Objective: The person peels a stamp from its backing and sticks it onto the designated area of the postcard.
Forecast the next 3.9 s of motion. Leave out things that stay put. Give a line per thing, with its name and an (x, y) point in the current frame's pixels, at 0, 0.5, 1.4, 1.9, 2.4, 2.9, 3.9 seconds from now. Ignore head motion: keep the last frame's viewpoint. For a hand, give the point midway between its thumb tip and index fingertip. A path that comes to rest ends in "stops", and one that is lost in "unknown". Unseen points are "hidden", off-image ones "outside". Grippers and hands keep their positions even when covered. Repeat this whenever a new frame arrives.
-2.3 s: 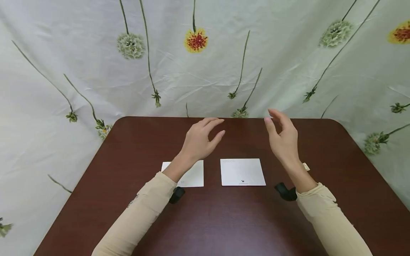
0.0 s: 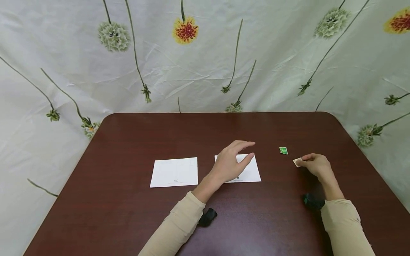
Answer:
tan postage stamp: (297, 162) (304, 162) (283, 148) (244, 147) (215, 146) (207, 142) (209, 139)
left hand: (245, 149) (241, 148) (230, 147) (224, 149) (205, 144) (195, 142) (199, 140)
right hand: (292, 162) (295, 159) (274, 142) (234, 141) (207, 140) (198, 146) (204, 141)

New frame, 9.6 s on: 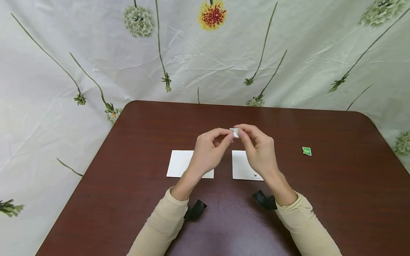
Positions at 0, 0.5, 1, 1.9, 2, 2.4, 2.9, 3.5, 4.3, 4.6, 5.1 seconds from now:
tan postage stamp: (235, 132) (237, 132) (238, 131) (246, 127) (246, 126) (246, 126) (239, 131) (233, 135) stops
white stamp backing paper: (235, 134) (236, 134) (236, 134) (236, 133) (235, 133) (225, 126) (204, 120) (173, 115) (156, 121) (151, 128) (149, 137)
left hand: (225, 136) (226, 137) (225, 137) (224, 137) (223, 136) (213, 131) (194, 124) (165, 119) (149, 125) (143, 130) (141, 139)
right hand: (229, 130) (230, 129) (232, 128) (240, 123) (240, 123) (240, 123) (233, 129) (227, 134) stops

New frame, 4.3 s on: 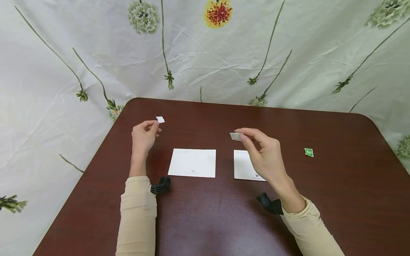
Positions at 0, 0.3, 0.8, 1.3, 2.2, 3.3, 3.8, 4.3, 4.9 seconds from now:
tan postage stamp: (236, 137) (235, 137) (235, 136) (235, 136) (236, 137) (234, 139) (235, 136) (238, 127) (241, 132)
white stamp backing paper: (160, 119) (155, 126) (153, 135) stops
left hand: (151, 123) (145, 128) (142, 137) (133, 133) (162, 110) (222, 144) (224, 141) (226, 133) (227, 135)

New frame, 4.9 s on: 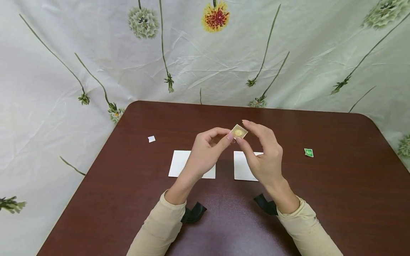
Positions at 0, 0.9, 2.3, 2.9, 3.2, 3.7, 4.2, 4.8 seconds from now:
tan postage stamp: (239, 132) (234, 135) (234, 149) (230, 148) (230, 149) (222, 154) (212, 156) (210, 156)
left hand: (225, 136) (222, 134) (223, 147) (213, 162) (207, 176) (201, 183) (200, 185) unknown
right hand: (233, 130) (228, 138) (226, 148) (224, 148) (223, 148) (213, 153) (203, 155) (202, 157)

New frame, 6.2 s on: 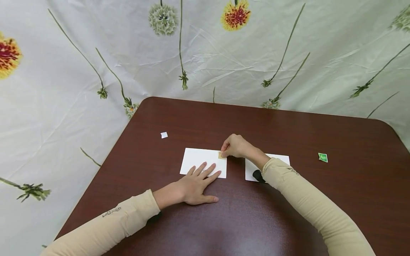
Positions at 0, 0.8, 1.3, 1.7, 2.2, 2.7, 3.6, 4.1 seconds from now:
right hand: (214, 155) (215, 152) (211, 143) (210, 144) (210, 141) (211, 145) (212, 142) (217, 136)

